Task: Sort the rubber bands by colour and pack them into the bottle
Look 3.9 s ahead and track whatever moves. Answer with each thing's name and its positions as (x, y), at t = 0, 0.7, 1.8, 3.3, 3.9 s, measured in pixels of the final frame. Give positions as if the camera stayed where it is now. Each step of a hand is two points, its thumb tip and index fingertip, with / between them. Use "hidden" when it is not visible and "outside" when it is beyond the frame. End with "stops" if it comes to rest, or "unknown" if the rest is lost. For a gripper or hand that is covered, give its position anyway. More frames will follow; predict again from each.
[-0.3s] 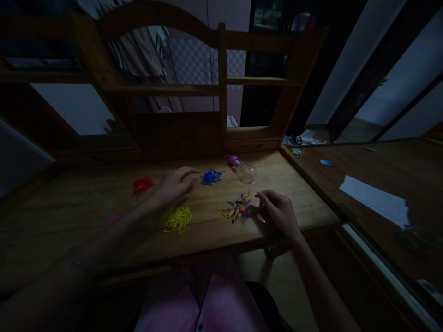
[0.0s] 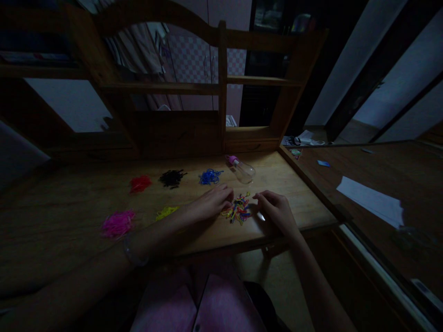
left hand: (232, 204)/(233, 204) (236, 203)/(238, 204) (224, 177)/(226, 178) (245, 191)/(247, 192) (218, 212)/(214, 211)

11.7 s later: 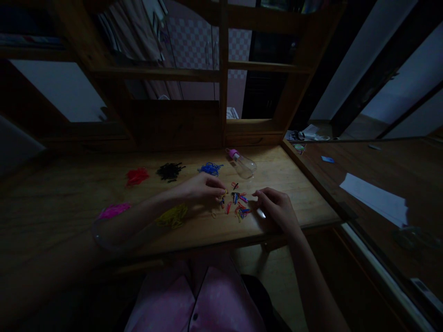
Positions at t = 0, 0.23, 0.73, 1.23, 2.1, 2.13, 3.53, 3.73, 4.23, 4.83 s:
small bunch of yellow rubber bands: (226, 192) (225, 192) (226, 189) (204, 193) hidden hidden hidden hidden hidden hidden
left hand: (227, 193)/(227, 194) (226, 193)/(224, 193) (227, 190)/(225, 191) (205, 194)/(207, 197) (161, 201)/(168, 201) (160, 202)/(167, 202) (151, 227)/(156, 222) stops
right hand: (259, 193)/(255, 197) (260, 193)/(255, 198) (248, 196)/(244, 198) (233, 209)/(229, 213) (243, 195)/(241, 192) (240, 193)/(238, 190) (239, 192)/(233, 188) (241, 189)/(234, 184) (240, 188)/(234, 187) (236, 185)/(237, 183)

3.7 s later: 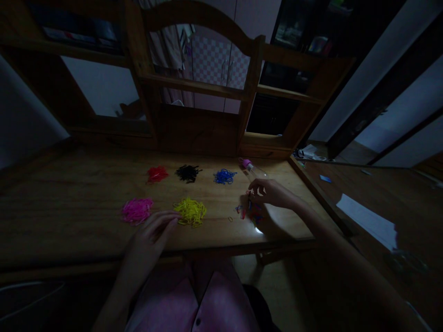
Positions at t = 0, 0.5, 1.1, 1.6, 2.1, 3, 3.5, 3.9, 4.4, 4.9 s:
small bunch of black rubber bands: (249, 195) (249, 197) (249, 196) (212, 172) hidden hidden hidden hidden hidden hidden
red rubber band: hidden hidden hidden hidden hidden hidden (261, 205) (199, 172) hidden hidden
left hand: (176, 223)/(179, 219) (177, 222)/(179, 219) (177, 223)/(180, 219) (176, 222)/(180, 221) (174, 222)/(178, 220) (238, 211)/(241, 212) (236, 211)/(240, 212) (235, 212)/(240, 210) (234, 212)/(239, 212) (234, 209)/(238, 207)
right hand: (257, 197)/(250, 191) (255, 196)/(249, 195) (253, 193)/(253, 191) (215, 174)/(212, 172) (217, 169)/(214, 165) (255, 212)/(255, 214) (260, 199)/(261, 202) (201, 169)/(202, 174) (163, 153)/(168, 154) (268, 147)/(266, 153)

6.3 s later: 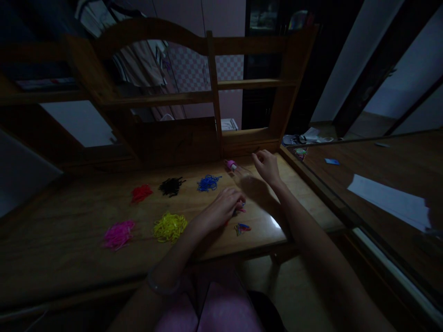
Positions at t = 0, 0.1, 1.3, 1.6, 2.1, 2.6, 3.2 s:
small bunch of blue rubber bands: hidden hidden (244, 213) (241, 209) (207, 182) hidden hidden
left hand: (241, 205)/(248, 205) (239, 205)/(247, 207) (241, 215)/(247, 215) (235, 210)/(243, 206) (209, 183)/(213, 180) (239, 212)/(237, 211) (231, 211)/(231, 212)

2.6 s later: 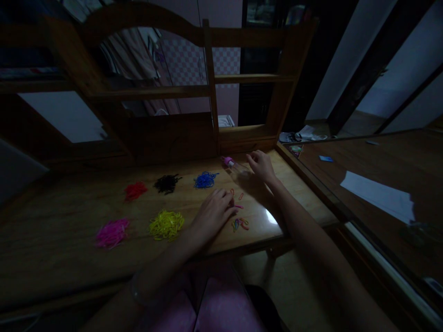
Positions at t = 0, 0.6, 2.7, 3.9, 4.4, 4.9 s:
left hand: (237, 208)/(235, 208) (229, 208)/(228, 208) (234, 215)/(237, 217) unknown

